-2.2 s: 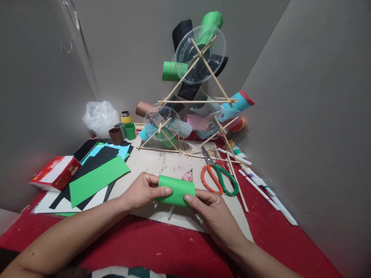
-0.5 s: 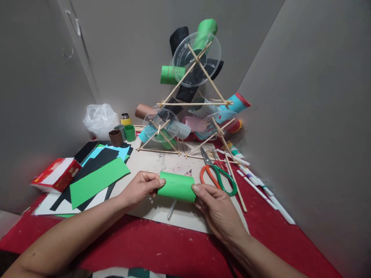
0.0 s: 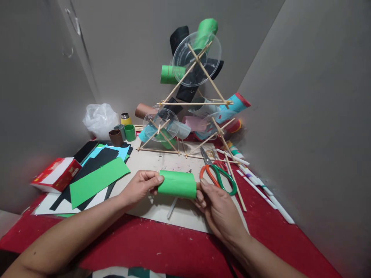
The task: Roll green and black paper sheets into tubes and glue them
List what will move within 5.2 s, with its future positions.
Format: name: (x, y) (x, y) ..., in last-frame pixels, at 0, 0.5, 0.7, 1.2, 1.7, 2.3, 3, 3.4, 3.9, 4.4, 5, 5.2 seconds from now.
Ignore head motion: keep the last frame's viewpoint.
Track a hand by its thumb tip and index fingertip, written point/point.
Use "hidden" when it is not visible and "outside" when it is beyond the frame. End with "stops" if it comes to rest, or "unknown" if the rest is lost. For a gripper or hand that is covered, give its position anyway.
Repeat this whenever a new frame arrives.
green paper tube: (177, 185) (180, 185) (178, 186) (181, 178) (177, 180) (145, 161) (145, 166) (161, 194) (165, 212) (159, 194) (171, 188) (176, 182)
left hand: (165, 178)/(158, 191) (168, 181)/(160, 192) (167, 180)/(160, 190) (162, 176)/(165, 182) (168, 190)/(168, 191) (145, 164)/(146, 167) (149, 170)/(149, 164) (157, 184)/(155, 185) (169, 209)/(172, 210) (159, 174)/(160, 169) (164, 184)/(163, 167) (161, 177)/(161, 172)
right hand: (201, 181)/(199, 196) (196, 183)/(198, 197) (195, 184)/(197, 197) (199, 179)/(202, 192) (197, 179)/(197, 186) (201, 178)/(192, 184) (201, 182)/(190, 189) (196, 186)/(188, 190) (178, 214)/(171, 190) (192, 200)/(189, 185) (183, 200)/(189, 214) (186, 196)/(192, 209)

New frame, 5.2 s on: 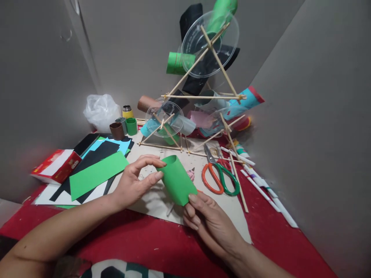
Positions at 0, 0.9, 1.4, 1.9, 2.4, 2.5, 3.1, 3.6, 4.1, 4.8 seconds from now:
green paper tube: (177, 181) (172, 202) (172, 214) (159, 250) (157, 253) (158, 253) (157, 254) (159, 251) (162, 250) (163, 247)
left hand: (162, 175)/(162, 170) (168, 213)/(170, 219) (166, 235)/(167, 235) (161, 246)/(167, 237) (159, 248)/(156, 238) (157, 251)/(159, 238) (156, 253)/(162, 242) (159, 254)/(161, 245) (158, 253)/(164, 253) (161, 255)/(169, 251)
right hand: (187, 196)/(193, 209) (186, 215)/(177, 203) (191, 237)/(178, 235) (178, 242)/(170, 229) (171, 242)/(166, 244) (171, 241)/(165, 242) (171, 249)/(164, 240) (168, 247)/(165, 245) (172, 241)/(168, 249) (170, 244)/(175, 247)

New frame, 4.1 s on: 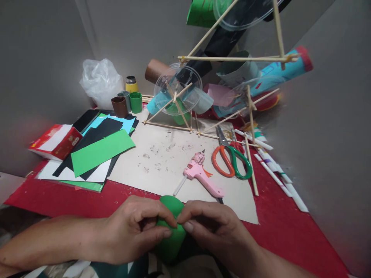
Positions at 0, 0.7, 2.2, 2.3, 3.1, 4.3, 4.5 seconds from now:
green paper tube: (171, 229) (173, 227) (171, 219) (171, 219) (173, 220) (169, 224) (169, 224)
left hand: (167, 232)/(174, 232) (171, 234)/(180, 231) (171, 238)/(176, 242) (171, 238)/(177, 241) (172, 237)/(177, 239) (168, 234)/(169, 223) (167, 233)/(169, 227)
right hand: (182, 221)/(178, 228) (181, 224)/(186, 227) (182, 240)/(179, 244) (183, 239)/(180, 245) (182, 238)/(182, 242) (184, 233)/(183, 237) (184, 233)/(184, 238)

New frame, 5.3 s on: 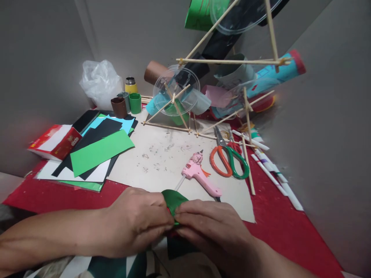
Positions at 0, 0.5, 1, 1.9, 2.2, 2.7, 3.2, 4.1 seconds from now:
green paper tube: (173, 206) (167, 212) (164, 216) (163, 221) (165, 220) (164, 220) (170, 218) (169, 223)
left hand: (170, 225)/(173, 231) (163, 219)/(167, 221) (165, 223)/(172, 218) (163, 221)/(168, 230) (165, 225)/(171, 223) (162, 220)/(166, 223) (169, 221)/(164, 226) (166, 231)/(168, 230)

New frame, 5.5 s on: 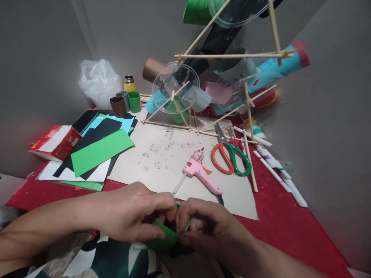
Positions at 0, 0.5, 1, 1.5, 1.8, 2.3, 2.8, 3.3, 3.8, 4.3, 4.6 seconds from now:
green paper tube: (166, 232) (167, 228) (170, 223) (171, 220) (172, 221) (170, 212) (162, 220) (162, 222) (165, 218) (166, 219) (163, 229)
left hand: (162, 239)/(165, 228) (166, 233)/(169, 234) (166, 233)/(173, 228) (165, 236)/(172, 235) (163, 237)/(168, 241) (166, 230)/(166, 237) (158, 223)/(165, 219) (163, 229)/(168, 226) (162, 224)/(170, 230) (166, 229)/(171, 231) (160, 224)/(166, 218)
right hand: (177, 239)/(183, 234) (182, 224)/(178, 233) (179, 231)/(178, 234) (178, 240)/(172, 235) (179, 244)/(170, 237) (178, 237)/(171, 231) (181, 223)/(179, 229) (178, 228)/(180, 233) (178, 229)/(178, 234) (178, 231)/(176, 237) (180, 224)/(182, 232)

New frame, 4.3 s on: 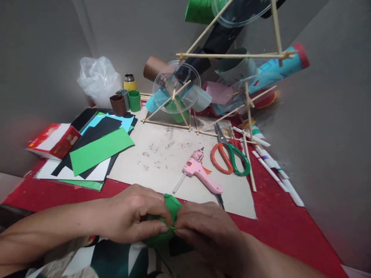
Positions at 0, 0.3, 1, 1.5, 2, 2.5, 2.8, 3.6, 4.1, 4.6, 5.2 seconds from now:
green paper tube: (166, 219) (163, 228) (163, 226) (170, 210) (160, 225) (161, 227) (161, 227) (169, 226) (172, 221) (172, 216) (171, 212)
left hand: (167, 229)/(172, 231) (160, 224)/(166, 217) (158, 223)/(174, 209) (170, 224)/(190, 210) (161, 218)/(173, 206) (163, 217)/(162, 217) (163, 214)/(170, 222) (164, 228)/(174, 225) (168, 230)/(175, 233) (169, 224)/(172, 233) (169, 220)/(169, 228)
right hand: (178, 231)/(177, 237) (180, 224)/(182, 232) (180, 224)/(180, 231) (179, 226)/(173, 226) (173, 224)/(172, 215) (176, 228)/(170, 221) (177, 227)/(171, 224) (177, 221)/(179, 217) (176, 222)/(184, 218) (176, 221)/(184, 222) (181, 226)/(176, 228)

